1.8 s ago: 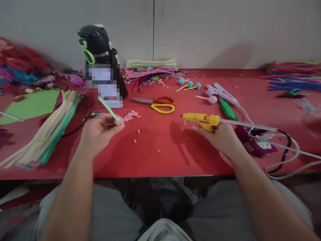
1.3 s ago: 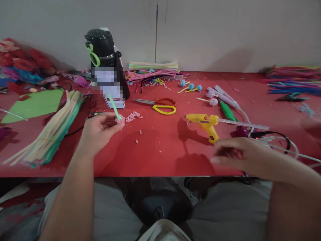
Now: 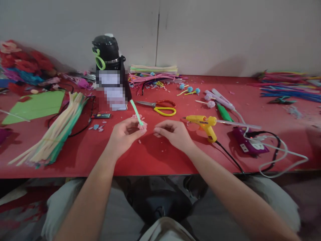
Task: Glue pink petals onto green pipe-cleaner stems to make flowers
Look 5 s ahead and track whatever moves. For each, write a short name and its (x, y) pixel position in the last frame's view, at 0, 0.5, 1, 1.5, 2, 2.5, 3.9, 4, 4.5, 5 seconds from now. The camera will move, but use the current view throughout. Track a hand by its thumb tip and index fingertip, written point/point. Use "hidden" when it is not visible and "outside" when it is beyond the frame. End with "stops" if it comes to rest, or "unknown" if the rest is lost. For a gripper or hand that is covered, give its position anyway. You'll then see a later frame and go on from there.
pink flower with green pipe-cleaner stem: (139, 120) (159, 123) (161, 125) (163, 124) (166, 127) (166, 127) (170, 129) (169, 129) (170, 127) (171, 126)
small pink petal: (156, 135) (168, 135) (170, 136) (170, 138) (174, 133) (173, 133) (177, 131) stops
left hand: (148, 130)/(145, 125) (168, 131)/(163, 128) (170, 134)/(165, 130) (172, 136)/(166, 132) (173, 138)/(168, 133) (173, 138)/(168, 134) (174, 138)/(173, 133) (174, 138)/(173, 133) (172, 138)/(173, 131) (170, 136)/(173, 130)
right hand: (155, 129)/(155, 130) (169, 134)/(170, 137) (170, 136)/(170, 140) (170, 139)/(171, 142) (177, 131)/(177, 136) (175, 132)/(175, 138) (181, 130)/(180, 135) (180, 130)/(179, 136) (177, 133)/(178, 140) (179, 134)/(180, 142)

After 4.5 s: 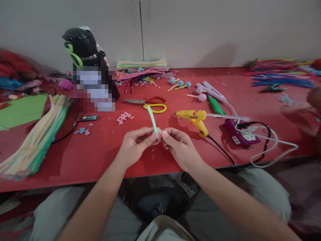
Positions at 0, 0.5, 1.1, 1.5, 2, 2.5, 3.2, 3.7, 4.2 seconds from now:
pink flower with green pipe-cleaner stem: (155, 127) (156, 126) (156, 126) (152, 124) (156, 128) (157, 126) (157, 126) (148, 121) (152, 122)
left hand: (158, 138)/(160, 130) (156, 136)/(159, 130) (157, 136)/(159, 129) (154, 134)/(158, 127) (158, 139)/(161, 131) (159, 140)/(161, 131) (157, 138)/(159, 134) (151, 131)/(149, 127) (155, 135)/(154, 126)
right hand: (162, 133)/(164, 139) (163, 134)/(167, 142) (161, 134)/(163, 143) (165, 131)/(169, 137) (160, 136)/(166, 137) (164, 132)/(165, 137) (164, 131)/(166, 136) (192, 139)/(215, 145) unknown

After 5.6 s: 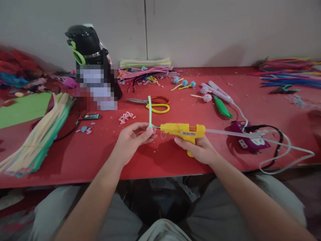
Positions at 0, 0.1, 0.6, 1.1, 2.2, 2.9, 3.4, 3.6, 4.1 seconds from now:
yellow hot glue gun: (185, 132) (185, 132) (192, 120) (195, 118) stops
pink flower with green pipe-cleaner stem: (150, 121) (150, 121) (112, 107) (103, 108) (128, 117) (160, 125) (161, 126) (160, 126) (158, 125)
small pink petal: hidden hidden hidden hidden (140, 132) hidden hidden hidden (167, 135)
left hand: (152, 131)/(152, 126) (152, 130)/(152, 126) (119, 117)/(119, 113) (112, 117)/(111, 112) (132, 124)/(132, 120) (162, 133)/(160, 130) (162, 134)/(161, 132) (162, 133)/(160, 131) (161, 134)/(158, 130)
right hand: (175, 139)/(172, 137) (175, 139)/(171, 136) (182, 128)/(187, 130) (205, 148)/(216, 150) (144, 133)/(142, 134) (164, 134)/(169, 133) (164, 137)/(165, 134) (163, 136)/(165, 134) (167, 136)/(164, 135)

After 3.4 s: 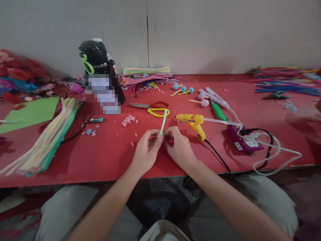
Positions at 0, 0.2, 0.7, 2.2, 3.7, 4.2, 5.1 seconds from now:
pink flower with green pipe-cleaner stem: (162, 129) (162, 128) (159, 128) (158, 142) (158, 144) (160, 146) (162, 143)
small pink petal: hidden hidden (167, 138) (169, 150) (166, 149) hidden hidden
left hand: (163, 136)/(162, 135) (163, 136)/(161, 134) (162, 136)/(160, 133) (167, 153)/(167, 146) (167, 155)/(168, 147) (168, 157)/(169, 149) (166, 155)/(167, 147)
right hand: (165, 139)/(166, 137) (164, 138)/(166, 136) (168, 138)/(164, 137) (171, 150)/(171, 155) (169, 150)/(170, 154) (168, 155)/(169, 157) (172, 153)/(173, 156)

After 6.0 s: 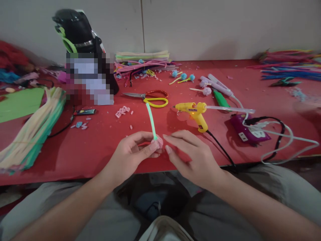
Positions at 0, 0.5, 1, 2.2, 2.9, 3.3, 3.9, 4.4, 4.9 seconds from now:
yellow hot glue gun: (195, 110) (195, 110) (192, 110) (195, 135) (194, 134) (204, 110) (200, 107) stops
pink flower with green pipe-cleaner stem: (154, 133) (143, 124) (145, 125) (149, 126) (144, 124) (108, 105) (95, 102) (95, 104) (108, 106)
left hand: (160, 145)/(161, 141) (150, 135)/(150, 127) (151, 138)/(152, 131) (151, 139)/(153, 132) (148, 135)/(151, 128) (117, 117)/(118, 112) (102, 110)/(104, 109) (101, 113)/(104, 111) (115, 117)/(118, 114)
right hand: (171, 147)/(162, 142) (199, 131)/(222, 136) (184, 118)/(184, 117) (181, 143)/(174, 141) (181, 142)/(173, 138) (192, 116)/(190, 112) (192, 137)/(194, 141) (114, 119)/(116, 120) (130, 114)/(125, 111)

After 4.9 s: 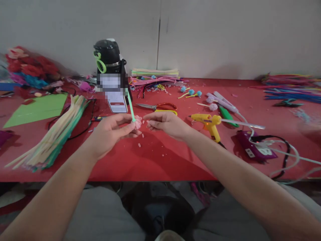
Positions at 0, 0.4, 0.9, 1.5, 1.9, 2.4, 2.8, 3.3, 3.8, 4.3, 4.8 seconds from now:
pink flower with green pipe-cleaner stem: (133, 116) (160, 133) (167, 137) (169, 140) (169, 141) (169, 141) (168, 140) (173, 143) stops
small pink petal: (149, 125) (185, 144) (179, 146) (177, 144) (175, 143) (178, 145) (178, 145) (182, 148) (180, 149) (178, 148) hidden
left hand: (138, 125)/(140, 123) (166, 142)/(166, 140) (172, 148)/(175, 143) (174, 152)/(178, 148) (175, 153)/(178, 149) (176, 152)/(179, 152) (175, 150)/(176, 148) (179, 154)/(178, 155) (179, 155)/(179, 156) (177, 152)/(177, 151) (178, 154)/(180, 147)
right hand: (148, 123)/(143, 120) (186, 143)/(177, 136) (181, 150)/(179, 145) (181, 146)/(181, 144) (182, 146)/(177, 145) (183, 146)/(183, 152) (185, 147)/(181, 151) (190, 149)/(185, 154) (188, 154)/(180, 156) (192, 155)/(178, 157) (182, 153)/(180, 152)

